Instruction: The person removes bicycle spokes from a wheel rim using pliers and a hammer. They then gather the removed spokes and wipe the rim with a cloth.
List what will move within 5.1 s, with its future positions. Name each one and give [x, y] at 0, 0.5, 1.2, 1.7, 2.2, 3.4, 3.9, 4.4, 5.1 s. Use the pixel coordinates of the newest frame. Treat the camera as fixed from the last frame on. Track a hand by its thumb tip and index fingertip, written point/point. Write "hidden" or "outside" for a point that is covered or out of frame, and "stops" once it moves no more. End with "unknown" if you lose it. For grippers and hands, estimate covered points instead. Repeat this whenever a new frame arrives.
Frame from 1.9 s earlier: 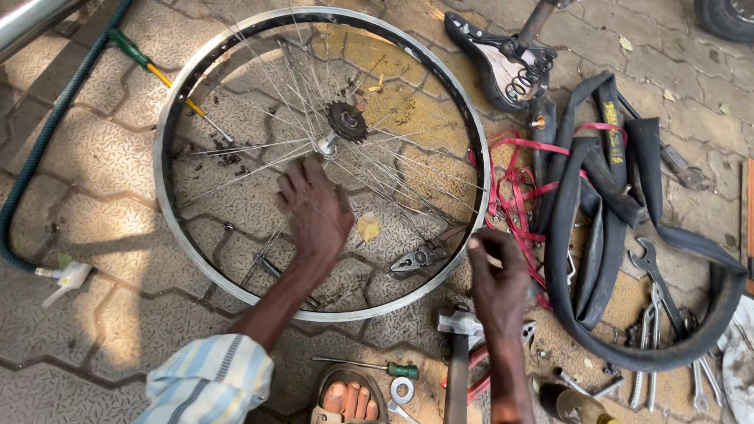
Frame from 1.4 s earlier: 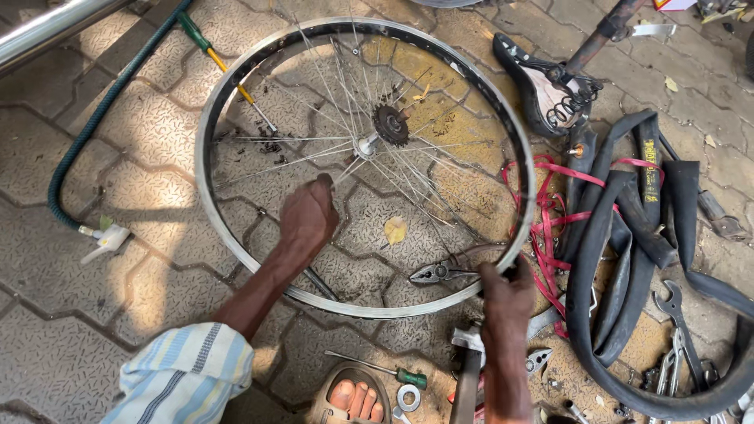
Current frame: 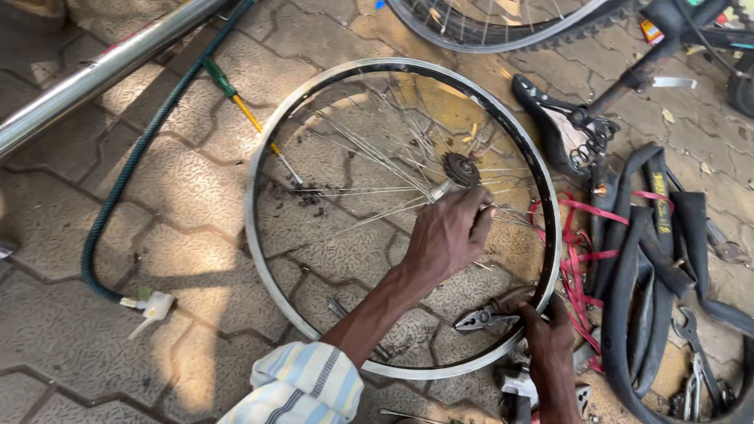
bicycle wheel with silver rim and loose spokes: [403, 216] [401, 213] [397, 206] [391, 216] [419, 206] [402, 211] [376, 215] [339, 217] [352, 214]
left hand: [481, 214]/[479, 204] [429, 181]/[429, 133] [402, 196]/[436, 141] [415, 166]/[429, 139] [376, 196]/[382, 197] [384, 223]/[381, 201] [374, 230]/[370, 217] [426, 225]/[404, 226] [440, 198]/[390, 222]
right hand: [522, 307]/[529, 294] [481, 340]/[508, 334] [452, 349]/[479, 339] [465, 357]/[485, 341] [608, 202]/[582, 204] [426, 356]/[484, 348] [519, 298]/[526, 282] [521, 254]/[519, 248] [498, 332]/[481, 321]

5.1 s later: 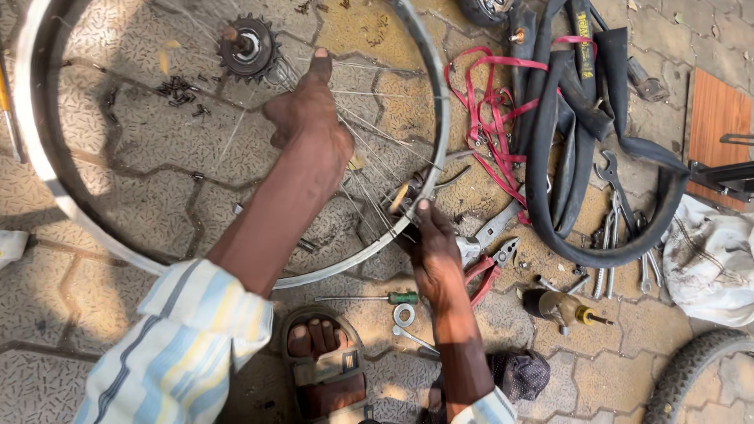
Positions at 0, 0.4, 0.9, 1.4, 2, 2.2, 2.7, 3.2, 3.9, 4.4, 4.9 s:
bicycle wheel with silver rim and loose spokes: [233, 100] [223, 111] [245, 105] [235, 103] [207, 86] [208, 90] [220, 80] [220, 84] [224, 86] [219, 85] [217, 85]
dark metal pliers: [422, 193] [422, 193] [422, 193] [422, 193] [422, 193] [422, 193] [422, 193] [422, 193] [422, 193] [415, 198] [444, 210]
left hand: [327, 59]/[287, 107] [327, 68]/[319, 75] [325, 68]/[323, 103] [310, 97]/[320, 126] [317, 95]/[318, 121] [335, 131]/[321, 136] [322, 143]/[314, 149] [336, 166]/[313, 134] [398, 209]/[359, 191] [375, 178]/[379, 168] [360, 186]/[364, 174]
right hand: [423, 202]/[410, 198] [405, 232]/[410, 204] [422, 218]/[427, 194] [391, 222]/[404, 205] [358, 244]/[366, 229] [366, 258]/[366, 250] [422, 205]/[419, 202] [420, 212]/[422, 202] [430, 192]/[428, 192] [419, 211]/[427, 194] [466, 228]/[464, 215]

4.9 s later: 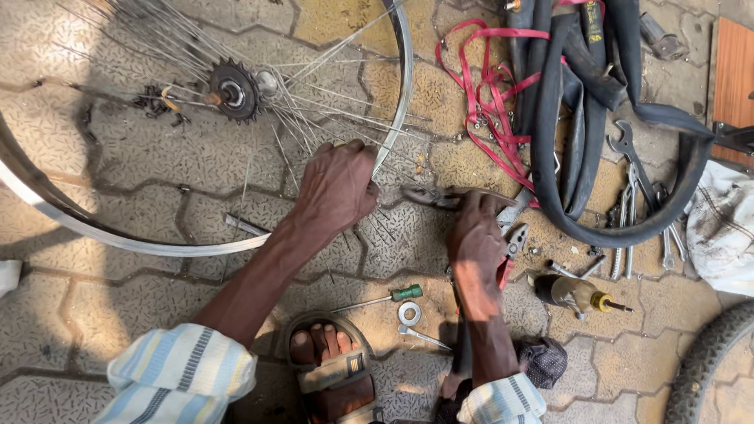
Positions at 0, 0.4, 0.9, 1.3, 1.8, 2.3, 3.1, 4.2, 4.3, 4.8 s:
bicycle wheel with silver rim and loose spokes: [193, 90] [208, 99] [202, 92] [208, 94] [209, 97] [204, 96] [208, 95] stops
dark metal pliers: [445, 198] [425, 207] stops
steel chisel: [249, 226] [249, 226] [249, 226] [249, 226] [249, 226] [249, 226] [355, 274] [439, 215] [437, 220] [431, 214]
left hand: [354, 181]/[357, 168] [373, 195]/[362, 184] [384, 190]/[365, 188] [393, 177]/[373, 188] [390, 162]/[376, 165] [397, 191]/[379, 167] [389, 188]/[372, 181] [385, 169]/[385, 188] [383, 169]/[381, 188] [371, 149]/[368, 141]
right hand: [470, 215]/[467, 201] [443, 216]/[432, 208] [435, 198]/[427, 199] [411, 202]/[419, 200] [423, 249]/[422, 245] [343, 281]/[345, 276] [380, 279]/[378, 276] [468, 220]/[467, 215] [462, 219]/[465, 212] [453, 212]/[460, 209]

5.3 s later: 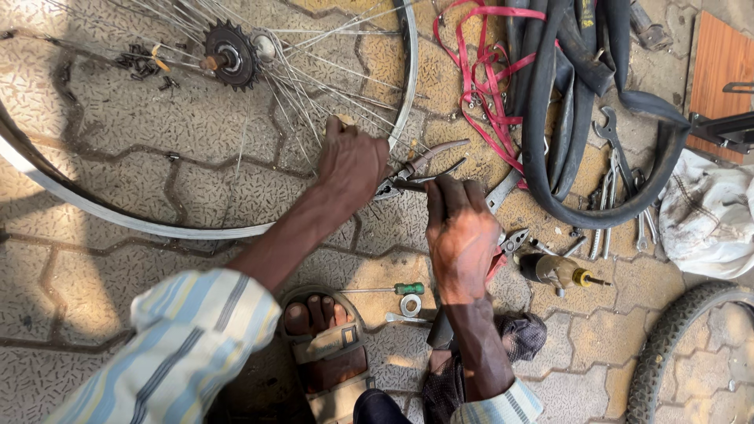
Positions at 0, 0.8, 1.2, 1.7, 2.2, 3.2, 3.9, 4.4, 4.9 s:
steel chisel: [415, 186] [407, 168] [408, 163] [398, 147] [407, 161] [421, 172] [425, 177] [414, 179] [425, 174]
hammer with dark handle: [441, 327] [441, 327] [441, 327] [441, 327] [441, 327] [471, 255] [545, 260] [478, 227] [692, 301]
left hand: [374, 151]/[368, 167] [402, 178]/[411, 177] [396, 167]/[411, 165] [402, 163]/[411, 155] [391, 168]/[408, 160] [395, 177]/[425, 167] [403, 179]/[429, 170] [406, 179]/[419, 176] [392, 174]/[420, 173]
right hand: [434, 183]/[437, 181] [434, 176]/[435, 162] [457, 260]/[487, 253] [396, 195]/[400, 183] [401, 193]/[396, 181] [436, 242]/[478, 232] [510, 252]/[516, 234] [475, 229]/[487, 213] [594, 262]/[651, 213]

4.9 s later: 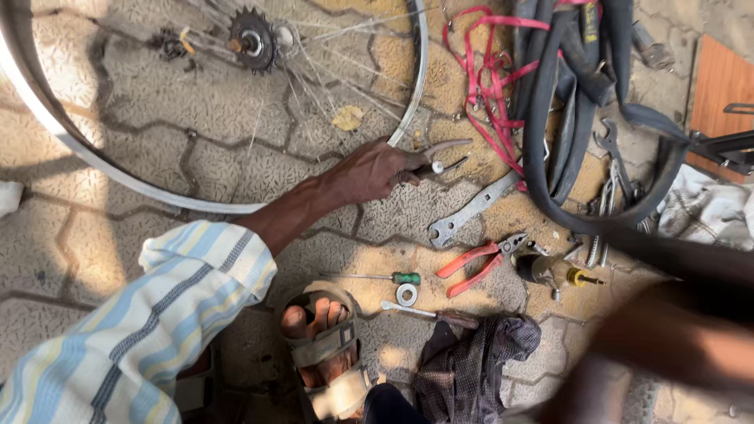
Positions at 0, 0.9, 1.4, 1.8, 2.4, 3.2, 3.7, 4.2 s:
steel chisel: [429, 170] [409, 141] [407, 134] [409, 138] [405, 133] [408, 141] stops
hammer with dark handle: [666, 257] [463, 267] [459, 254] stops
left hand: [397, 170]/[424, 170] [406, 156]/[405, 151] [414, 150]/[410, 146] [420, 152]/[413, 145] [399, 152]/[409, 140] [398, 162]/[405, 148] [419, 150]/[417, 143] [409, 159]/[409, 151]
right hand: [582, 238]/[636, 192] [470, 243]/[454, 250] [438, 179]/[440, 155] [427, 165]/[412, 149] [430, 164]/[415, 153] [400, 180]/[402, 174] [406, 175]/[405, 169] [408, 173]/[404, 168]

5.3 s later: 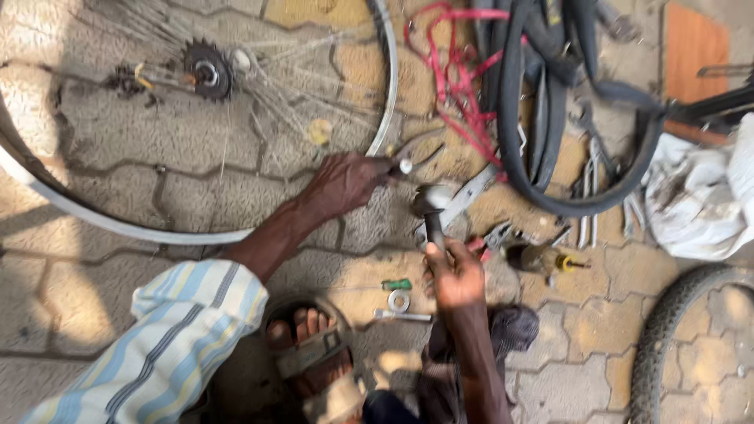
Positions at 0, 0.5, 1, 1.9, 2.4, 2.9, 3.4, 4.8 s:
dark metal pliers: [412, 154] [412, 154] [412, 154] [412, 154] [391, 164] [471, 210] [444, 230] [430, 190]
steel chisel: [399, 168] [394, 166] [410, 166] [375, 128] [359, 109] [341, 89] stops
hammer with dark handle: [435, 231] [449, 188] [668, 235] [439, 279] [418, 287] stops
red-handled cutting pliers: [485, 243] [485, 243] [485, 243] [485, 243] [485, 243] [485, 243] [485, 243] [405, 236]
left hand: [384, 170]/[409, 164] [387, 167]/[405, 165] [383, 173]/[409, 162] [376, 139]/[382, 140] [314, 108]/[327, 102] [380, 229]/[370, 148] [364, 188]/[366, 150] [387, 174]/[382, 130]
right hand: [435, 244]/[435, 247] [452, 220]/[459, 201] [590, 230]/[617, 219] [437, 265]/[439, 270] [404, 168]/[392, 135] [473, 235]/[468, 213] [431, 269]/[433, 245] [390, 280]/[387, 245]

